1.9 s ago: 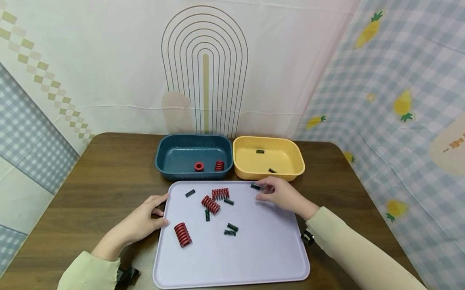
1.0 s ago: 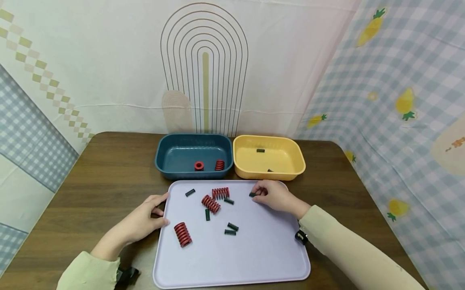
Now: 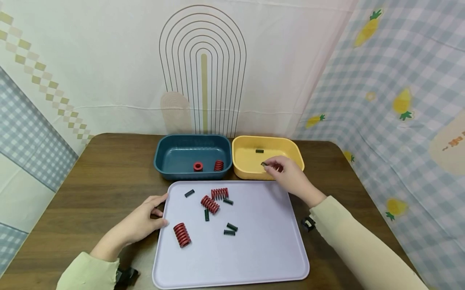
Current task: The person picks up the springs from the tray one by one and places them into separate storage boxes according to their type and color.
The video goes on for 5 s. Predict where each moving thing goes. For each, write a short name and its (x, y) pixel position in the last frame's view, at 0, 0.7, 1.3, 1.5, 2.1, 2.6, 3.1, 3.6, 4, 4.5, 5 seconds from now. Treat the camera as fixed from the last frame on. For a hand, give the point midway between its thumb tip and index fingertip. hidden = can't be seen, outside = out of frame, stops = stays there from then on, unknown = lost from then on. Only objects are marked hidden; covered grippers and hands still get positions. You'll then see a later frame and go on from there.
small dark green spring: (264, 164) (275, 158) (275, 160) (274, 161) (271, 170) stops
large red spring: (219, 193) (219, 193) (219, 193) (219, 193) (219, 193) (219, 193) (219, 193) (220, 194) (220, 194) (221, 192) (224, 177)
right hand: (266, 167) (275, 160) (275, 163) (276, 162) (274, 161) (252, 175) (230, 190) (225, 192) (224, 192) (225, 191) (228, 179)

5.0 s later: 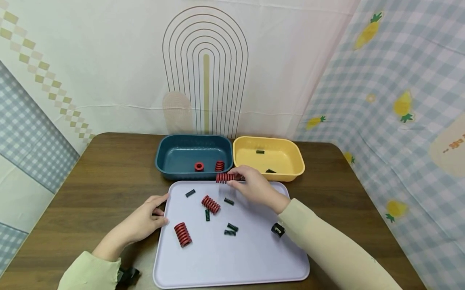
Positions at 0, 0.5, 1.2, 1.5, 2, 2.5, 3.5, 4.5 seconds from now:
large red spring: (225, 177) (221, 163) (213, 163) (212, 164) (209, 166) stops
small dark green spring: (230, 201) (230, 201) (230, 201) (230, 201) (230, 201) (230, 201) (228, 200) (241, 180)
right hand: (229, 179) (225, 165) (216, 163) (215, 163) (217, 165) (228, 185) (230, 202) (244, 183)

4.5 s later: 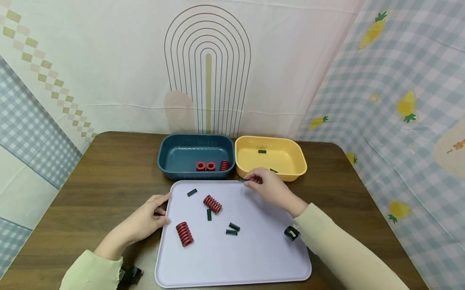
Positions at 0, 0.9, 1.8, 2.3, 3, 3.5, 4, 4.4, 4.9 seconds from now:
small dark green spring: (243, 180) (268, 162) (285, 156) stops
large red spring: (212, 204) (212, 204) (212, 204) (212, 204) (212, 204) (214, 202) (215, 201) (219, 199) (224, 168)
right hand: (246, 182) (269, 165) (269, 161) (246, 171) (217, 201) (216, 202) (218, 204) (222, 203) (227, 173)

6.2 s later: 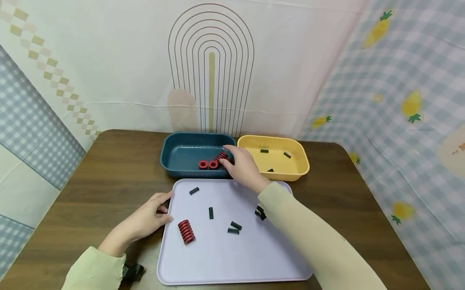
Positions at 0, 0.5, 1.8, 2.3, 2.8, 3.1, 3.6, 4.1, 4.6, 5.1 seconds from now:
small dark green spring: (236, 226) (236, 226) (237, 224) (236, 223) (236, 222) (239, 217) (257, 180) (272, 161) (275, 161) (268, 168)
right hand: (223, 153) (235, 173) (237, 220) (237, 222) (237, 223) (239, 218) (257, 183) (270, 163) (273, 162) (277, 158)

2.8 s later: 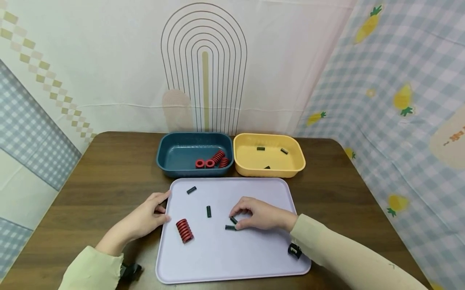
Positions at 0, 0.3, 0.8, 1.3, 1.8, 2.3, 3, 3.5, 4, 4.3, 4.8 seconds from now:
small dark green spring: (234, 220) (236, 215) (254, 178) (268, 159) (271, 158) (264, 166) stops
right hand: (235, 221) (236, 216) (253, 180) (266, 160) (269, 159) (273, 155) (245, 190) (234, 219) (232, 226) stops

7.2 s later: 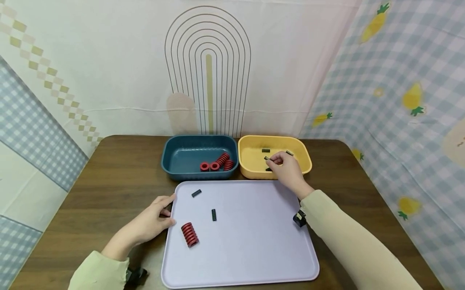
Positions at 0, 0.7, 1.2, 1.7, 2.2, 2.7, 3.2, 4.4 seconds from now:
small dark green spring: (268, 159) (254, 164) stops
small dark green spring: (214, 215) (214, 215) (214, 215) (214, 215) (214, 215) (214, 214) (223, 206) (274, 162)
right hand: (270, 162) (268, 161) (241, 173) (218, 200) (213, 214) (213, 216) (223, 207) (273, 163)

